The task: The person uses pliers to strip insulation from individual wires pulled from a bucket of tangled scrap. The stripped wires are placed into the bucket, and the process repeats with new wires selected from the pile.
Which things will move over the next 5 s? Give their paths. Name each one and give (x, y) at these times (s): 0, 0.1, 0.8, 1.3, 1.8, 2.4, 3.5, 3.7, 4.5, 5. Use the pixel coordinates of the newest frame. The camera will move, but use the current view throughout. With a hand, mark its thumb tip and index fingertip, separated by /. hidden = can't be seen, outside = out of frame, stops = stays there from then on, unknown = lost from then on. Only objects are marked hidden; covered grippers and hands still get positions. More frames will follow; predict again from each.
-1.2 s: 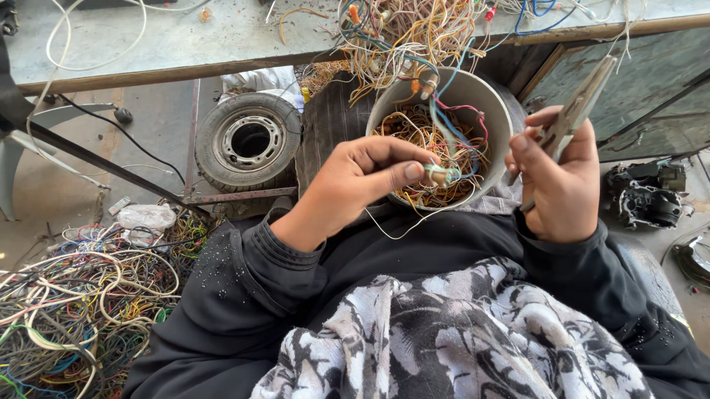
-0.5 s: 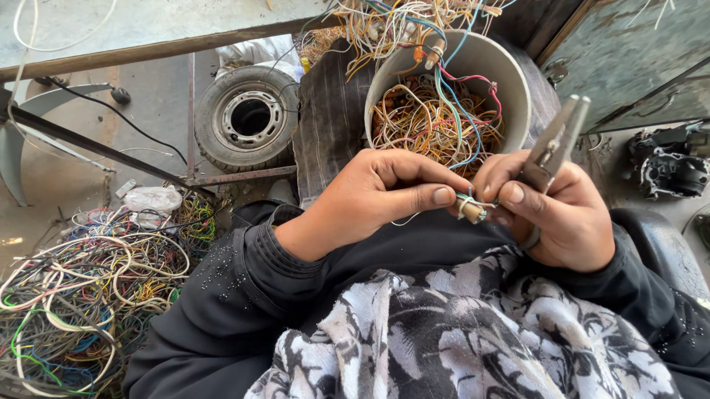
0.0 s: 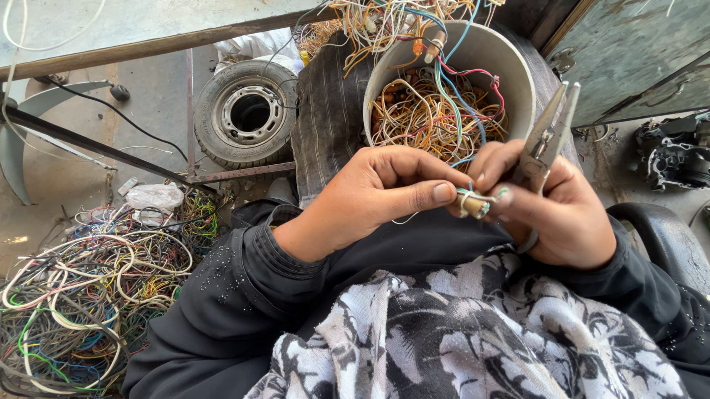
metal cutting pliers: (536, 164) (531, 169) (649, 165) (588, 200) (591, 209) (645, 161) outside outside (610, 188) (674, 169)
small beige connector: (475, 205) (473, 193) (645, 124) hidden hidden (583, 142) (651, 94) (640, 94) (519, 179) (582, 141)
short green wire piece: (473, 195) (475, 183) (361, 98) hidden hidden hidden hidden hidden hidden hidden
thin blue wire: (474, 119) (471, 119) (517, 125) (531, 135) (554, 143) (495, 141) (549, 56) (539, 54) (515, 160) hidden
tangled multicolored wire harness: (399, 18) (399, 18) (399, 18) (399, 18) (399, 18) (399, 18) outside outside outside outside
left hand: (443, 191)/(464, 182) (440, 184)/(461, 167) (335, 110)/(337, 107) (242, 107)/(255, 106) (303, 95)/(301, 89) (362, 139)/(387, 100) (408, 32)/(421, 19) (410, 33)/(421, 20) (495, 162)/(514, 147) (462, 88)/(462, 78)
right hand: (500, 197)/(487, 184) (475, 221)/(479, 169) (637, 135)/(630, 128) (601, 158)/(602, 152) (605, 165)/(607, 161) (576, 157)/(583, 138) (667, 112)/(683, 86) (662, 105)/(669, 87) (534, 193)/(543, 174) (607, 164)/(625, 149)

